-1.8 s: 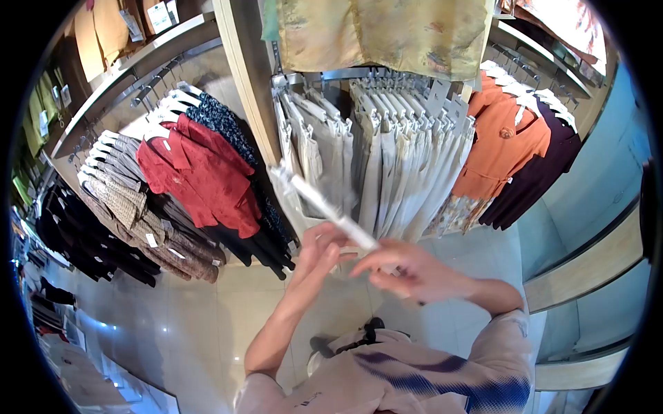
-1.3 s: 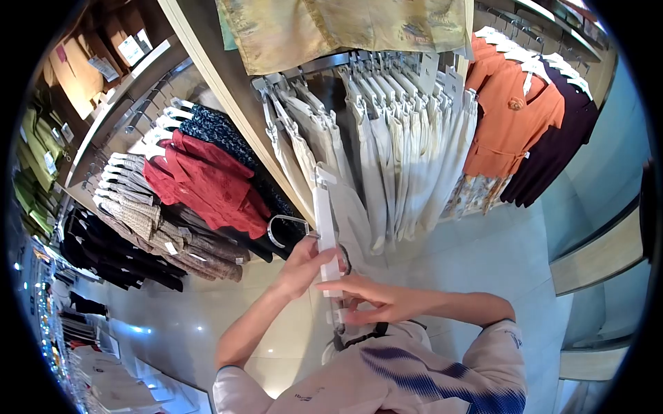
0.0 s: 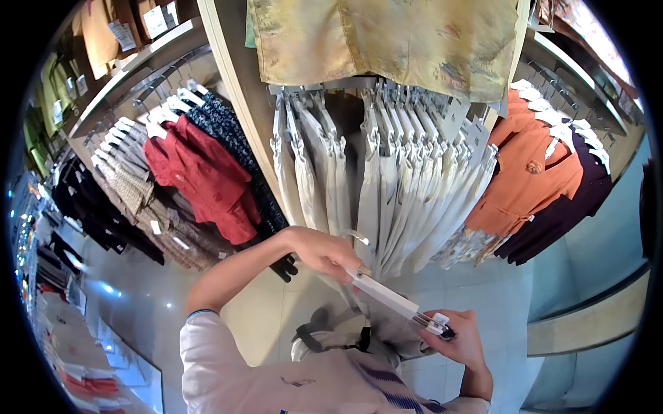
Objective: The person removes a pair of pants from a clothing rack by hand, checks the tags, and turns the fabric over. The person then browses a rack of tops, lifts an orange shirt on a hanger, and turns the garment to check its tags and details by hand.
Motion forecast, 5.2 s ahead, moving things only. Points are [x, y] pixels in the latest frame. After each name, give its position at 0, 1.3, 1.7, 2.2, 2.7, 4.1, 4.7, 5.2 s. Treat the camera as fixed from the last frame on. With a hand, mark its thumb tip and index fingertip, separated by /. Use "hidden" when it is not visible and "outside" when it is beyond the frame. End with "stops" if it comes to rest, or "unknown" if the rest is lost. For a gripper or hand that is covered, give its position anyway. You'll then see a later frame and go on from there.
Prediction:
white pants on clip hanger: [385, 308] [339, 166] [346, 182] [359, 177] [364, 209] hidden hidden hidden
left hand: [346, 282]/[357, 285] [321, 162]/[328, 140] [329, 163]/[333, 141] [334, 162]/[340, 141] [340, 160]/[346, 137] [541, 287]/[530, 290] [497, 209]/[489, 202] [498, 202]/[491, 199]
right hand: [419, 335]/[423, 317] [342, 118]/[353, 123] [343, 139]/[356, 146] [340, 179]/[357, 158] [342, 329]/[354, 324] [533, 329]/[526, 340] [557, 228]/[557, 227] [541, 205]/[543, 198]

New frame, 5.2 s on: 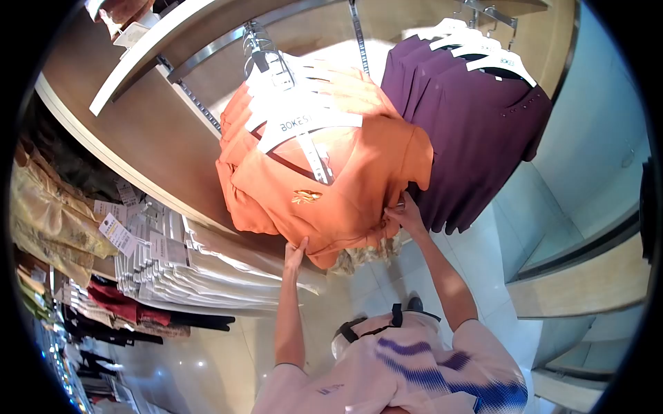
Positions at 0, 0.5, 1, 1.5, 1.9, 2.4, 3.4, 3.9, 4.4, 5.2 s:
orange blouse on hanger: [331, 191] [332, 206] [336, 212] [349, 206] [342, 202] [327, 193] [333, 199] [336, 186] [330, 184] [321, 181]
floral skirt: [363, 255] [353, 278] [354, 296] [353, 281] [373, 266] [350, 269] [330, 281] [365, 252] [365, 252] [344, 272]
left hand: [308, 237]/[306, 233] [310, 263]/[298, 258] [308, 264]/[313, 266] [312, 266]/[311, 263] [312, 262]/[312, 263] [302, 255]/[308, 257] [298, 260]/[300, 267] [347, 234]/[323, 225] [287, 211]/[288, 206] [282, 189]/[285, 187]
right hand: [387, 209]/[394, 193] [407, 214]/[401, 206] [382, 224]/[384, 216] [392, 227]/[397, 218] [393, 220]/[396, 214] [398, 217]/[393, 223] [388, 221]/[380, 219] [382, 185]/[364, 186] [379, 168]/[369, 166] [332, 234]/[324, 219]

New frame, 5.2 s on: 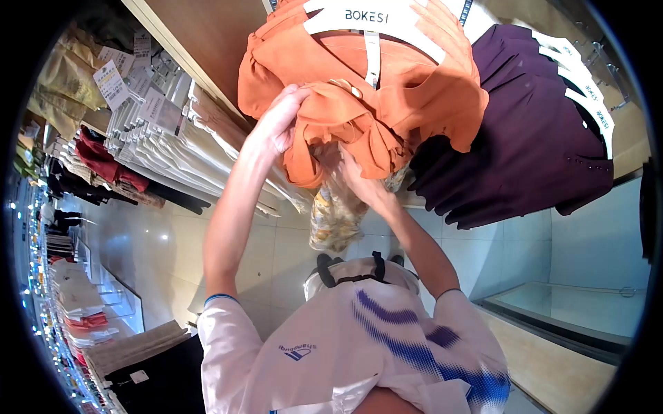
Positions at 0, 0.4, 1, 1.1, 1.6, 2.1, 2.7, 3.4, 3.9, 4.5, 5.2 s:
orange blouse on hanger: [363, 98] [364, 107] [375, 118] [373, 116] [370, 110] [366, 110] [370, 114] [366, 113] [359, 116] [364, 116] [367, 120]
floral skirt: [338, 209] [346, 202] [349, 205] [348, 204] [346, 196] [346, 192] [359, 202] [380, 204] [371, 208] [382, 208] [377, 207]
left hand: [314, 85]/[320, 85] [293, 79]/[302, 73] [303, 78]/[309, 73] [299, 77]/[307, 70] [289, 67]/[293, 65] [285, 72]/[291, 71] [292, 137]/[289, 114] [367, 180]/[360, 173] [367, 182]/[357, 178] [370, 178]/[364, 178] [366, 173]/[361, 163]
right hand: [345, 161]/[344, 141] [356, 169]/[358, 151] [359, 174]/[357, 163] [369, 173]/[365, 164] [394, 160]/[386, 147] [376, 158]/[370, 143] [363, 153]/[359, 139] [368, 155]/[364, 144] [366, 156]/[361, 142] [374, 158]/[368, 145] [398, 181]/[409, 176]

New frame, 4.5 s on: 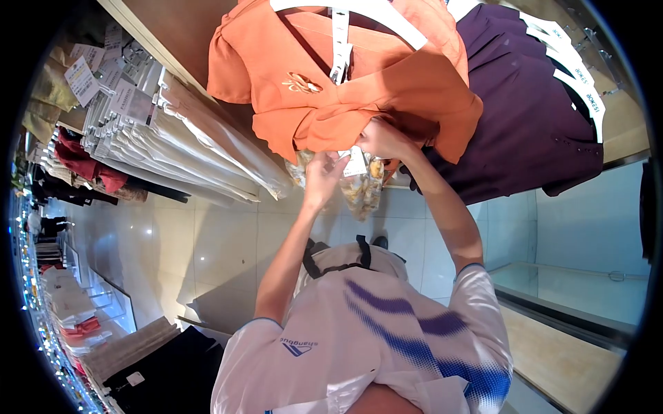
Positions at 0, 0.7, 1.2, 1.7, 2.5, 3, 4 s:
orange blouse on hanger: [340, 93] [343, 98] [357, 110] [360, 114] [362, 103] [359, 104] [373, 107]
floral skirt: [360, 188] [358, 187] [393, 202] stops
left hand: [347, 158]/[341, 157] [343, 152]/[338, 142] [325, 176]/[321, 161] [362, 195]/[359, 194] [355, 191]/[356, 189] [369, 195]/[370, 202] [387, 187]/[382, 179]
right hand: [350, 136]/[344, 123] [377, 160]/[388, 155] [389, 171]/[374, 167] [376, 177]/[372, 185] [373, 187]/[370, 171] [381, 186]/[381, 173] [401, 175]/[409, 162]

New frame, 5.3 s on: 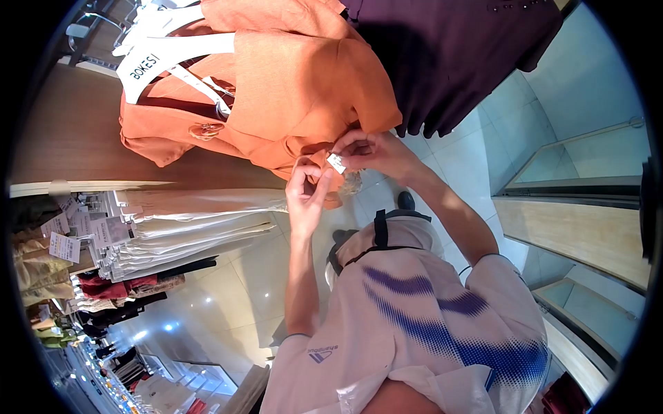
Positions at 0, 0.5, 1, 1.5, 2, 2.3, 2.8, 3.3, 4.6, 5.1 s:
orange blouse on hanger: [275, 112] [269, 109] [262, 111] [244, 113] [230, 118] [234, 117] [218, 139] [230, 124] [239, 127] [236, 128]
left hand: [331, 173]/[322, 176] [327, 174]/[318, 178] [326, 170]/[317, 176] [318, 171]/[304, 162] [207, 124]/[192, 126] [204, 138]/[207, 138] [204, 162]/[194, 154] [206, 162]/[193, 152] [220, 99]/[205, 94] [214, 112]/[200, 101]
right hand: [345, 165]/[336, 151] [339, 155]/[329, 155] [337, 160]/[342, 155] [327, 202]/[318, 187] [295, 29]/[290, 13] [301, 24]/[299, 8] [288, 10]/outside [218, 107]/[209, 84] [224, 75]/[214, 79] [228, 76]/[222, 72]

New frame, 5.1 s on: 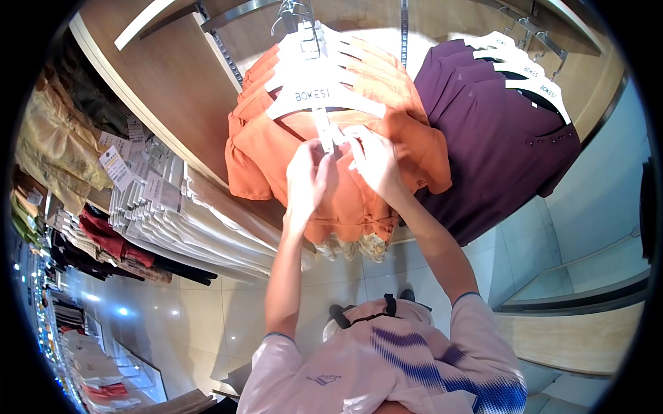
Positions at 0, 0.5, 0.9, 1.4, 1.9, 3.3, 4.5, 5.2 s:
orange blouse on hanger: [340, 178] [335, 171] [339, 171] [339, 170] [330, 170] [358, 186] [362, 183] [368, 177]
floral skirt: [354, 248] [354, 248] [354, 248] [354, 248] [354, 248] [390, 267] [336, 243] [329, 236]
left hand: [329, 158]/[321, 144] [237, 156]/[217, 148] [240, 169]/[239, 163] [248, 181]/[246, 181] [286, 219]/[277, 222] [353, 222]/[335, 210] [303, 191]/[287, 174] [306, 191]/[289, 175]
right hand: [352, 139]/[348, 133] [427, 138]/[433, 114] [443, 156]/[443, 159] [424, 197]/[425, 184] [391, 219]/[396, 217] [405, 232]/[406, 218] [423, 210]/[419, 211] [425, 205]/[421, 205]

